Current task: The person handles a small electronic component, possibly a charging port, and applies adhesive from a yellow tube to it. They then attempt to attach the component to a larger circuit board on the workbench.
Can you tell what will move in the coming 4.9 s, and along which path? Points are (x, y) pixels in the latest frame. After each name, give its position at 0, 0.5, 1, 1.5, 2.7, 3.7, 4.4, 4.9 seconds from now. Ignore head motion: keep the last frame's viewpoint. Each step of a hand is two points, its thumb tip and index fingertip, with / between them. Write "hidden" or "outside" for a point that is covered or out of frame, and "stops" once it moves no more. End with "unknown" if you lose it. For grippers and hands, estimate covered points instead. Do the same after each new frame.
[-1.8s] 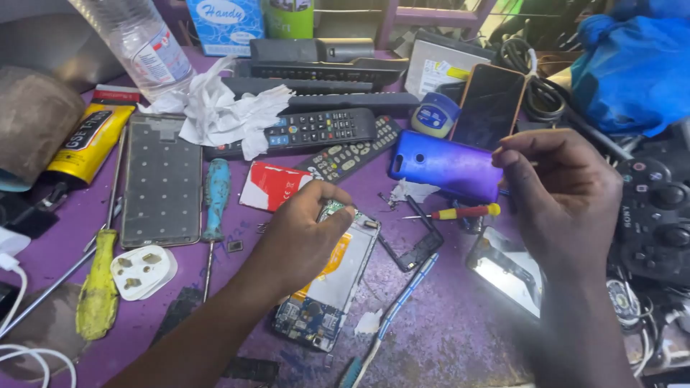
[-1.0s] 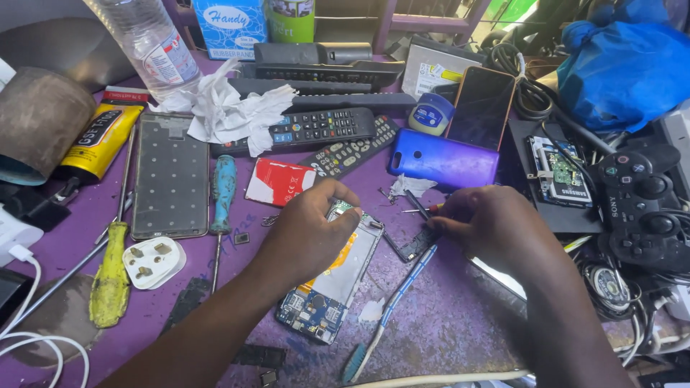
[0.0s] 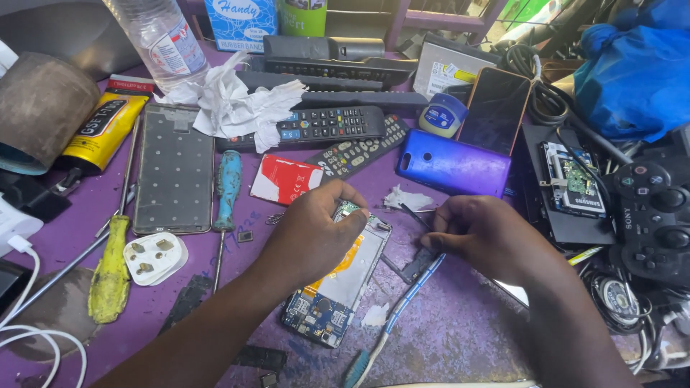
opened phone chassis with orange ribbon cable: (336, 278) (356, 301) (369, 309) (368, 311) (399, 307) (406, 278) (425, 278) (428, 286)
black U-shaped plastic phone frame piece: (420, 259) (424, 216) (401, 228) (387, 230) (393, 225) (375, 198) (383, 208) (387, 214)
left hand: (359, 215)/(363, 219) (380, 227)/(378, 228) (385, 234)/(395, 210) (381, 231)/(387, 230) (384, 239)/(400, 218) (372, 196)/(383, 195) (370, 216)/(387, 199) (383, 224)/(394, 206)
right hand: (421, 240)/(439, 246) (444, 214)/(457, 211) (418, 240)/(409, 230) (406, 255)/(395, 230) (408, 243)/(399, 221) (407, 240)/(392, 214) (415, 236)/(398, 221) (411, 240)/(392, 227)

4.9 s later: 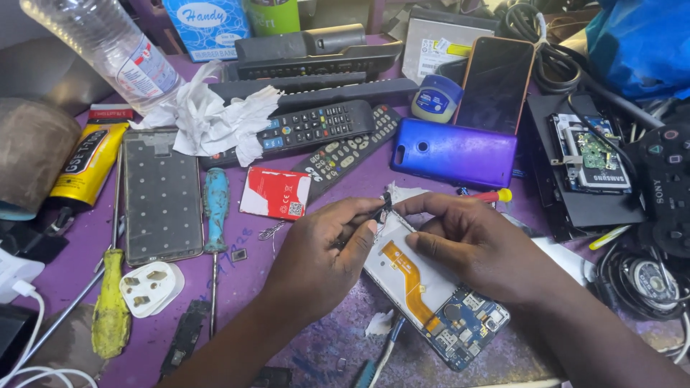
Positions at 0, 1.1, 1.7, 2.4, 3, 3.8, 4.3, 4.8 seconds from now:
opened phone chassis with orange ribbon cable: (426, 286) (420, 289) (417, 285) (398, 324) (393, 333) (382, 364) (392, 356) (395, 362)
black U-shaped plastic phone frame piece: (375, 213) (371, 205) (361, 214) (378, 239) (375, 241) (367, 278) (382, 263) (384, 285)
left hand: (371, 225)/(384, 202) (366, 215)/(379, 194) (383, 233)/(377, 186) (393, 264)/(399, 214) (394, 272)/(398, 237) (384, 317)/(385, 262) (394, 306)/(366, 226) (399, 301)/(393, 259)
right hand: (404, 238)/(385, 225) (408, 241)/(402, 226) (403, 236)/(393, 211) (403, 249)/(384, 227) (395, 260)/(394, 256) (414, 270)/(415, 256) (409, 258)/(414, 251) (408, 282)/(408, 274)

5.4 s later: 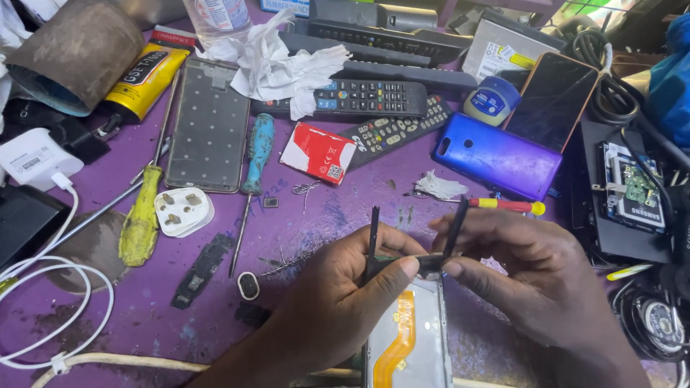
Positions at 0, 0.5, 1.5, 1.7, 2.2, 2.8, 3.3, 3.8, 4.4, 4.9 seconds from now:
opened phone chassis with orange ribbon cable: (410, 343) (403, 330) (399, 328) (398, 329) (398, 333) stops
black U-shaped plastic phone frame piece: (415, 264) (409, 260) (407, 263) (408, 262) (407, 264) (405, 264) (405, 264) (413, 263) (393, 273) (395, 268)
left hand: (412, 267)/(421, 272) (400, 262)/(417, 263) (402, 268)/(421, 260) (400, 268)/(422, 265) (401, 268)/(419, 268) (402, 266)/(417, 270) (402, 267)/(417, 268) (401, 290)/(422, 266) (401, 286)/(416, 269) (401, 304)/(413, 261)
right hand: (447, 273)/(443, 233) (438, 286)/(424, 263) (428, 266)/(436, 264) (425, 268)/(434, 264) (432, 275)/(473, 248) (426, 275)/(439, 262) (429, 277)/(431, 259) (428, 278)/(432, 268) (429, 276)/(427, 273) (430, 272)/(428, 274)

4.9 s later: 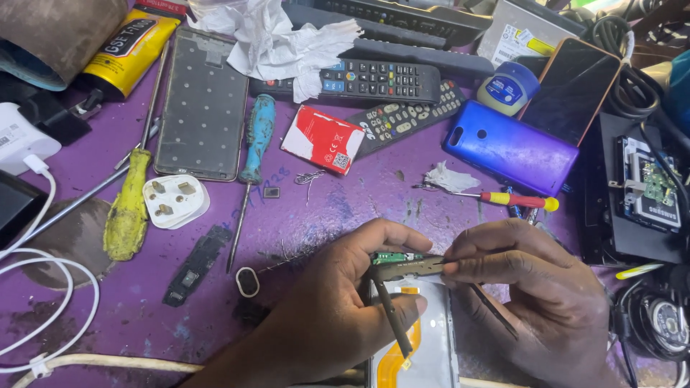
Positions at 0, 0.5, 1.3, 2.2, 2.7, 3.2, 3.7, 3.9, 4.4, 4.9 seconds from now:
opened phone chassis with orange ribbon cable: (414, 341) (414, 343) (412, 342) (410, 345) (407, 346) (409, 338) (404, 343) stops
black U-shaped plastic phone frame piece: (410, 268) (407, 267) (406, 266) (406, 268) (402, 270) (405, 269) (412, 271) (415, 271) (415, 270) (425, 264)
left hand: (416, 307)/(428, 261) (401, 314)/(429, 262) (393, 301)/(429, 260) (399, 275)/(424, 262) (393, 278)/(423, 265) (399, 292)/(421, 269) (388, 294)/(415, 267) (394, 298)/(413, 264) (399, 300)/(422, 258) (394, 296)/(414, 256)
right hand: (448, 274)/(447, 276) (442, 270)/(445, 278) (439, 270)/(442, 275) (438, 278)/(438, 280) (444, 282)/(434, 284) (427, 276)/(430, 282) (423, 280)/(424, 277) (426, 283)/(425, 278) (429, 283)/(432, 278) (451, 265)/(432, 234)

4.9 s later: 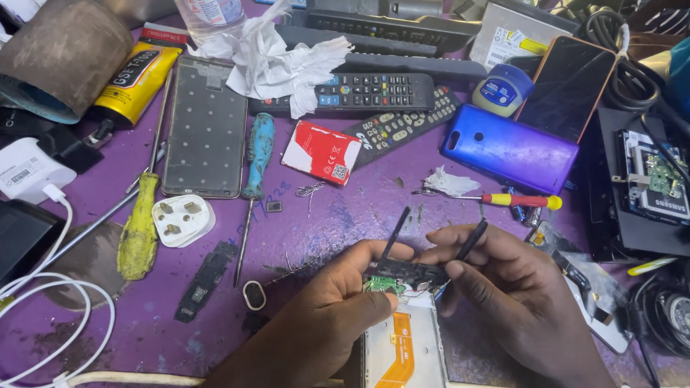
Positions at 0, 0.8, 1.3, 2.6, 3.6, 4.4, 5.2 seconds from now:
opened phone chassis with orange ribbon cable: (404, 352) (405, 327) (428, 318) (412, 317) (400, 317) (400, 318) (377, 276)
black U-shaped plastic phone frame piece: (415, 272) (426, 238) stops
left hand: (395, 303)/(414, 262) (389, 281)/(396, 196) (424, 289)/(437, 222) (411, 266)/(429, 237) (406, 264)/(421, 254) (403, 264)/(419, 253) (368, 211)/(373, 206)
right hand: (451, 270)/(430, 239) (456, 246)/(454, 206) (470, 269)/(439, 257) (461, 280)/(454, 232) (440, 286)/(436, 256) (442, 285)/(440, 262) (469, 260)/(475, 225)

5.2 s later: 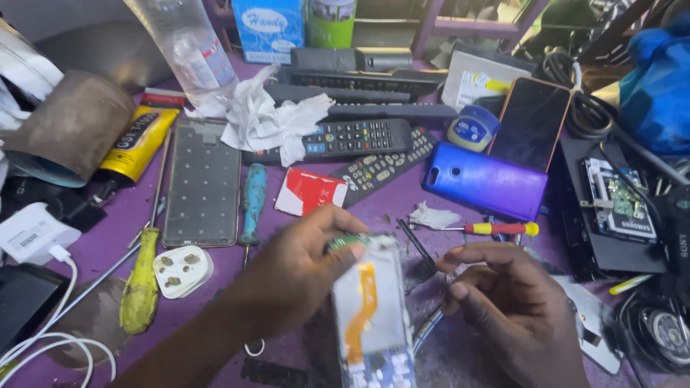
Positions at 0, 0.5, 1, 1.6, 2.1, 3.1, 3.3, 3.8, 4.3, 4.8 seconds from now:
opened phone chassis with orange ribbon cable: (372, 313) (360, 317) (365, 328) (359, 329) (368, 325) (358, 321) (360, 329) stops
yellow adhesive tube: (139, 141) (139, 141) (139, 141) (130, 152) (138, 159) (204, 100) (446, 126) (386, 243) (391, 263) (386, 259)
left hand: (359, 250)/(363, 245) (360, 256)/(360, 247) (363, 264)/(359, 229) (350, 282)/(346, 247) (369, 275)/(346, 239) (358, 261)/(358, 239) (368, 248)/(345, 238) (350, 271)/(370, 218) (362, 291)/(380, 244) (347, 279)/(373, 234)
right hand: (456, 291)/(459, 257) (443, 292)/(439, 281) (259, 271)/(240, 249) (137, 172)/(109, 164) (152, 190)/(111, 159) (215, 62)/(214, 43) (588, 94)/(541, 46) (472, 233)/(449, 233) (461, 259)/(451, 271) (453, 264)/(450, 274)

